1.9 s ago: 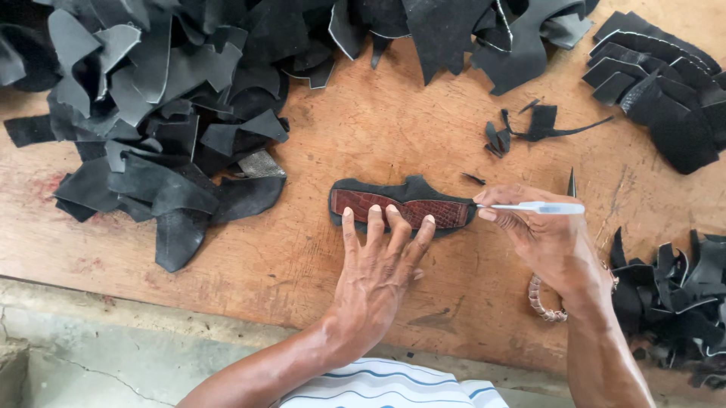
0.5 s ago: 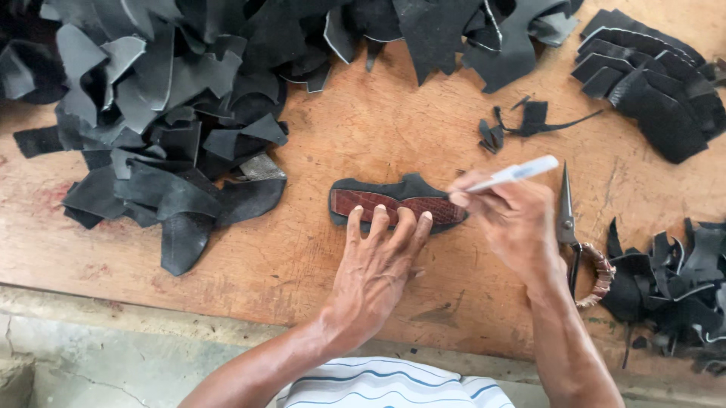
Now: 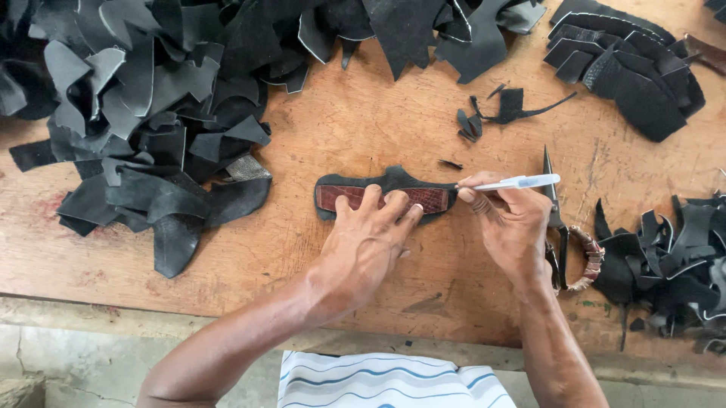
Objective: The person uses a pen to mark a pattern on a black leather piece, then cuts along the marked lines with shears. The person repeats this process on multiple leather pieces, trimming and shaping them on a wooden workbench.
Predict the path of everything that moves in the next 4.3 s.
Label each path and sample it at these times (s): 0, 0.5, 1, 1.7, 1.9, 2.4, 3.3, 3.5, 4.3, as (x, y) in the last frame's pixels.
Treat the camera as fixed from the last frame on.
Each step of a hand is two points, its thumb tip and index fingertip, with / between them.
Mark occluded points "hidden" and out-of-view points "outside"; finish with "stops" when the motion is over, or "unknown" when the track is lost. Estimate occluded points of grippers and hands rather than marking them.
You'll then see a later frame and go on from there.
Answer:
white ballpoint pen: (507, 185) (506, 200) (471, 215) (418, 218) (380, 221) (352, 214) (445, 226) (477, 218) (451, 231)
reddish-brown leather template: (382, 199) (382, 199) (382, 199) (382, 199) (382, 199) (382, 199) (382, 199) (382, 199) (390, 144)
left hand: (406, 254)/(418, 205) (390, 229)/(414, 206) (381, 208)/(427, 206) (364, 201)/(397, 217) (365, 195)/(409, 208) (372, 188)/(413, 204) (367, 194)/(412, 199) (361, 204)/(413, 196) (366, 161)/(382, 128)
right hand: (461, 191)/(468, 183) (461, 210)/(465, 200) (428, 222)/(430, 212) (384, 225)/(382, 213) (351, 223)/(349, 211) (316, 211)/(316, 203) (406, 226)/(402, 215) (434, 222)/(434, 210) (455, 262)/(472, 247)

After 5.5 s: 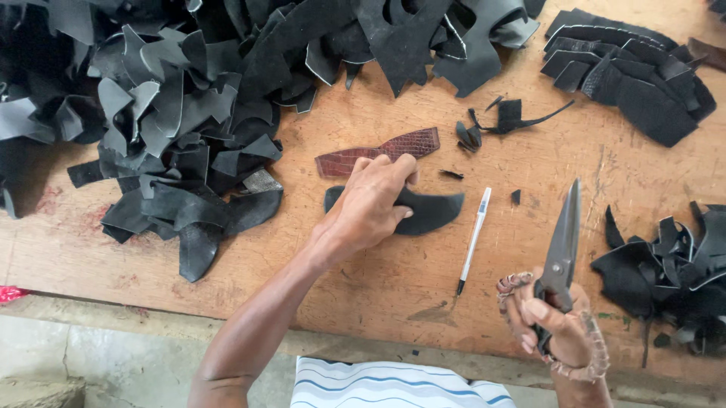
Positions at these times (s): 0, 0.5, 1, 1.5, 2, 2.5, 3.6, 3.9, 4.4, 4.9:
shears with wrapped handles: (556, 278) (498, 270) (486, 253) (484, 258) (477, 255) (472, 246) (478, 241) stops
tapered black leather piece: (427, 211) (439, 190) (441, 214) (435, 198) (425, 160) (427, 152) (435, 147) (435, 149) (439, 150) (444, 155)
left hand: (410, 215)/(412, 184) (415, 174)/(416, 162) (422, 199)/(422, 187) (431, 213)/(425, 187) (439, 185)/(438, 134) (440, 181)/(440, 127) (450, 172)/(447, 123) (448, 171)/(444, 125) (448, 176)/(446, 154) (455, 184)/(457, 152)
right hand: (532, 300)/(532, 307) (472, 304)/(475, 291) (460, 274)/(466, 276) (463, 277)/(457, 281) (458, 291)/(463, 280) (455, 273)/(464, 274) (462, 261)/(461, 268) (460, 265)/(459, 271) (455, 262)/(457, 267) (456, 253)/(459, 256)

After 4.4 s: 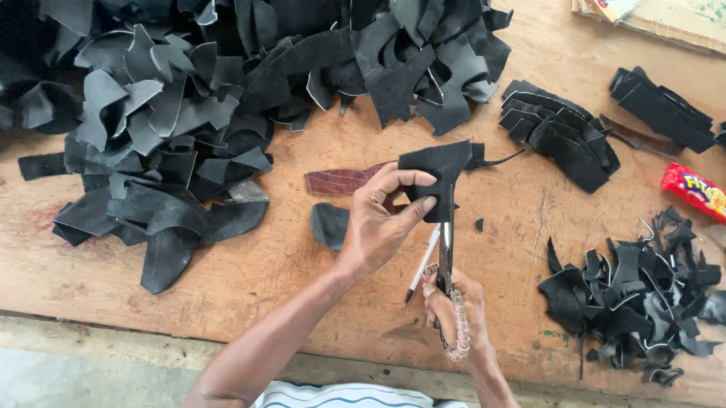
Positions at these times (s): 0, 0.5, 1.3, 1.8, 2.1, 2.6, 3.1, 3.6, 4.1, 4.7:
shears with wrapped handles: (446, 266) (449, 262) (448, 261) (449, 262) (452, 253) (456, 250) (456, 253) (455, 255) (455, 242) (455, 245)
tapered black leather piece: (434, 178) (440, 183) (438, 183) (439, 182) (443, 190) (444, 193) (442, 195) (440, 196) (440, 200) (437, 202)
left hand: (432, 204)/(432, 185) (440, 211)/(443, 184) (437, 206)/(441, 176) (437, 206)/(442, 175) (442, 213)/(448, 179) (445, 215)/(450, 181) (446, 217)/(450, 180) (442, 217)/(447, 182) (447, 218)/(451, 181) (439, 220)/(447, 183)
right hand: (427, 287)/(428, 292) (428, 278)/(431, 282) (429, 276)/(429, 280) (430, 277)/(427, 280) (431, 268)/(432, 273) (437, 267)/(435, 266) (438, 272)/(433, 270) (437, 267)/(432, 275) (434, 257)/(435, 259) (437, 259)/(434, 263)

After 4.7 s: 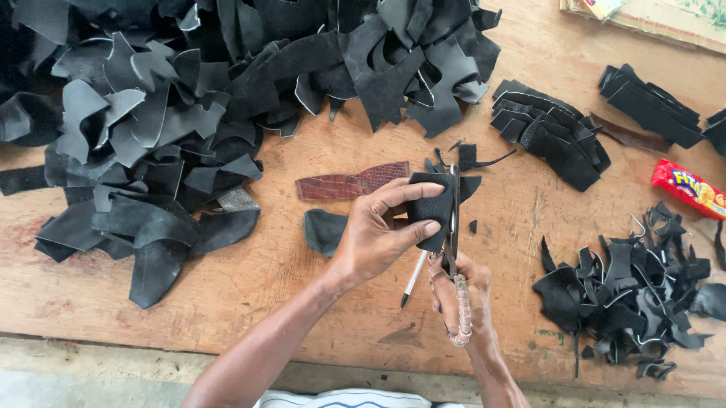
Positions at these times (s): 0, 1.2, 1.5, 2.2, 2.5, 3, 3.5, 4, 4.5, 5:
shears with wrapped handles: (450, 252) (443, 265) (446, 265) (473, 304) (472, 283) (457, 232) (457, 232) (457, 232) (457, 232) (466, 246)
tapered black leather piece: (431, 209) (420, 224) (421, 232) (442, 276) (402, 241) (394, 251) (381, 251) (389, 251) (388, 245) (395, 254)
squarish black leather piece: (324, 231) (324, 231) (324, 231) (324, 231) (324, 231) (324, 231) (332, 227) (335, 227) (338, 224) (342, 228)
left hand: (434, 228)/(441, 190) (423, 248)/(428, 210) (420, 257)/(429, 232) (431, 310)/(446, 277) (416, 305)/(403, 240) (363, 298)/(364, 263) (359, 299)/(362, 260) (358, 296)/(361, 260) (359, 294)/(359, 261) (342, 246)/(320, 223)
right hand: (433, 265)/(430, 268) (427, 284)/(428, 291) (430, 281)/(429, 285) (463, 324)/(461, 328) (459, 296)/(477, 306) (408, 290)/(420, 241) (394, 272)/(382, 240) (416, 276)/(419, 237) (414, 265)/(408, 236) (470, 289)/(488, 270)

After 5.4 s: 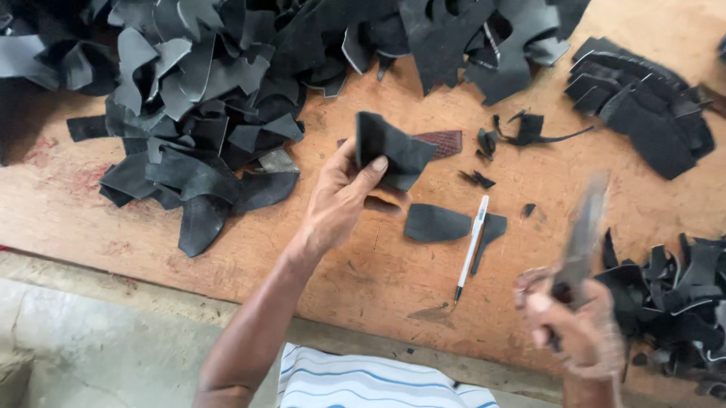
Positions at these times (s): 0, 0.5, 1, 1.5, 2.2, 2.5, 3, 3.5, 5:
shears with wrapped handles: (572, 275) (491, 261) (500, 263) (502, 249) (506, 242) (508, 243) (505, 240) (511, 242) (511, 248)
squarish black leather piece: (392, 153) (456, 150) (488, 156) (497, 168) (502, 167) (502, 166) (501, 166) (496, 170) (496, 171)
left hand: (383, 164)/(391, 148) (449, 171)/(457, 141) (477, 181)/(475, 165) (487, 192)/(487, 178) (489, 192)/(489, 177) (491, 191)/(493, 176) (492, 195)/(498, 173) (495, 204)/(503, 178) (488, 199)/(494, 203)
right hand: (535, 298)/(536, 296) (481, 302)/(485, 291) (484, 296)/(486, 283) (482, 284)/(484, 265) (486, 278)/(491, 265) (488, 278)/(493, 271) (485, 275)/(489, 267) (484, 274)/(488, 265) (489, 272)/(487, 268)

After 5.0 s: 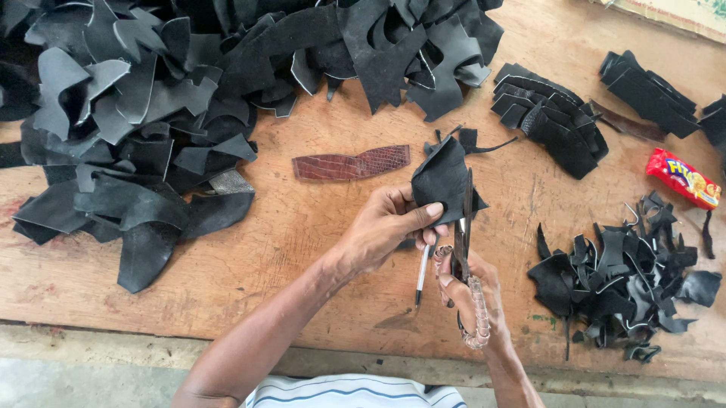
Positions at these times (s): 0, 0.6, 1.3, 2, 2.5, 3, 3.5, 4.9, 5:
shears with wrapped handles: (462, 252) (463, 254) (444, 254) (452, 248) (455, 250) (456, 252) (460, 240) (472, 244) (478, 247)
squarish black leather piece: (441, 181) (441, 181) (432, 179) (441, 182) (442, 182) (441, 183) (448, 193) (437, 200) (421, 198)
left hand: (437, 208)/(442, 212) (434, 209)/(438, 212) (430, 192)/(426, 158) (443, 195)/(442, 156) (442, 198)/(444, 155) (442, 199)/(444, 155) (447, 209)/(452, 165) (439, 210)/(446, 175) (415, 200)/(423, 173)
right hand: (445, 277)/(442, 273) (446, 274)/(442, 274) (424, 276)/(426, 276) (433, 266)/(433, 267) (435, 266)/(433, 265) (437, 269)/(434, 270) (439, 263)/(438, 260) (443, 254)/(449, 253) (447, 264)/(458, 262)

